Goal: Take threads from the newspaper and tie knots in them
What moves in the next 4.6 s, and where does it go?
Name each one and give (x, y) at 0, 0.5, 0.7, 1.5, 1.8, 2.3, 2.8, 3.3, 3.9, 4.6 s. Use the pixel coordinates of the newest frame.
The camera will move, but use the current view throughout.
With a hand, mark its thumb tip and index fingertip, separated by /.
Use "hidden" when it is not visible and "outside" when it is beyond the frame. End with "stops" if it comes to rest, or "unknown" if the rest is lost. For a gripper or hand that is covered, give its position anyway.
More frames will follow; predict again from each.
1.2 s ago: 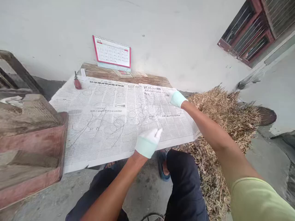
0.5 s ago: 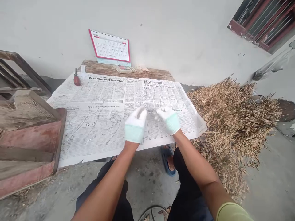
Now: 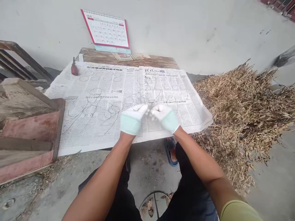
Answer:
thin dark thread: (149, 109) (152, 111) (154, 114) (154, 112) (150, 115) (150, 113) (155, 110) (153, 112) (151, 113) (152, 114)
left hand: (148, 106)/(151, 109) (154, 116)/(150, 123) (159, 121)/(150, 130) (156, 120)/(148, 130) (157, 122)/(149, 133) (158, 120)/(148, 131) (155, 118)/(148, 127) (152, 120)/(146, 127) stops
right hand: (152, 111)/(151, 115) (155, 110)/(152, 107) (152, 115)/(151, 117) unknown

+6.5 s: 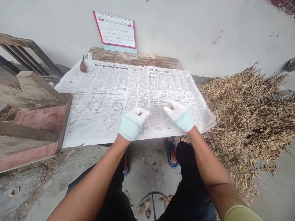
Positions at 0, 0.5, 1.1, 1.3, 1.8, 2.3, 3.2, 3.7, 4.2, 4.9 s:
thin dark thread: (155, 107) (152, 113) (154, 112) (158, 111) (157, 109) (155, 110) (155, 108) (153, 108) (154, 104) (152, 106)
left hand: (149, 112)/(149, 117) (150, 113)/(150, 118) (152, 112)/(152, 118) (155, 113)/(153, 119) (155, 111)/(156, 117) (157, 114)/(154, 120) (154, 111)/(154, 112) (152, 111)/(155, 115) (142, 105)/(138, 92) (140, 113)/(145, 108)
right hand: (164, 107)/(158, 101) (154, 118)/(157, 121) (157, 115)/(156, 113) (162, 108)/(159, 106) (159, 107)/(159, 113) (159, 107)/(151, 104) (159, 107)/(153, 103) (158, 110)/(152, 109) (161, 107)/(154, 105) (159, 107)/(152, 108)

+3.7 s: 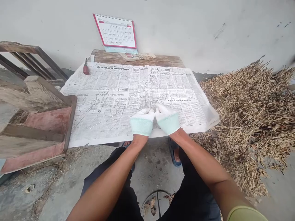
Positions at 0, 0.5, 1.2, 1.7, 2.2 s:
left hand: (153, 110)/(157, 115) (143, 105)/(138, 91) (141, 112)/(147, 108) (147, 107)/(149, 104) (158, 114)/(157, 118)

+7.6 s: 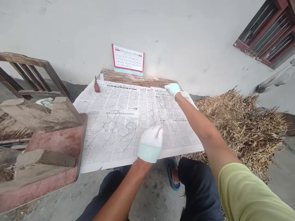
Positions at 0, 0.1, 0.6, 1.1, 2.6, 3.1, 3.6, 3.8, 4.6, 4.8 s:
thin dark thread: hidden hidden (170, 137) (172, 156) (176, 213) outside outside outside (150, 177) (151, 176)
left hand: (160, 129)/(163, 126) (158, 127)/(160, 123) (164, 123)/(168, 121) (173, 150)/(170, 144) (171, 219)/(168, 220) outside/(170, 212) outside outside (155, 182)/(160, 188) (160, 180)/(162, 184)

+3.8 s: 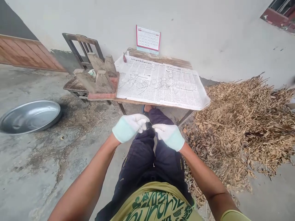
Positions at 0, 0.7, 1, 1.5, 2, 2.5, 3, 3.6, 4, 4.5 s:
thin dark thread: (151, 123) (152, 112) (153, 114) (150, 119) (146, 119) (146, 116) (147, 119) (149, 120) (148, 120) (150, 125)
left hand: (147, 118)/(148, 121) (155, 113)/(157, 119) (158, 115)/(160, 120) (154, 119)/(152, 126) (148, 115)/(147, 121) (149, 116)/(149, 120) (150, 120)/(151, 125) (152, 120)/(151, 126) (151, 118)/(151, 124) (154, 126)/(152, 130)
right hand: (156, 128)/(152, 127) (156, 120)/(152, 122) (158, 122)/(154, 124) (154, 129)/(156, 134) (157, 132)/(156, 132) (158, 123)/(153, 124) (163, 119)/(157, 124) (162, 119)/(157, 131) (160, 122)/(156, 122) (157, 126)/(154, 127)

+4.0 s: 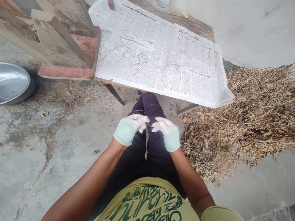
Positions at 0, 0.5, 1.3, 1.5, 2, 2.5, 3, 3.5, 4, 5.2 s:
thin dark thread: (145, 117) (147, 122) (145, 119) (145, 120) (146, 120) (147, 120) (146, 119) (148, 122) (150, 123) (154, 133)
left hand: (148, 116)/(148, 122) (152, 125)/(149, 130) (148, 121)/(150, 122) (149, 122)/(150, 124) (152, 124)/(150, 126) (153, 123)/(151, 125) (151, 122)/(151, 123) (153, 124)/(153, 127) (153, 125)/(154, 123) (155, 133)/(156, 136)
right hand: (161, 121)/(156, 118) (156, 125)/(153, 125) (158, 123)/(154, 123) (158, 124)/(154, 122) (156, 126)/(152, 122) (156, 126)/(153, 121) (157, 125)/(154, 122) (155, 127)/(151, 124) (160, 125)/(156, 121) (154, 122)/(149, 120)

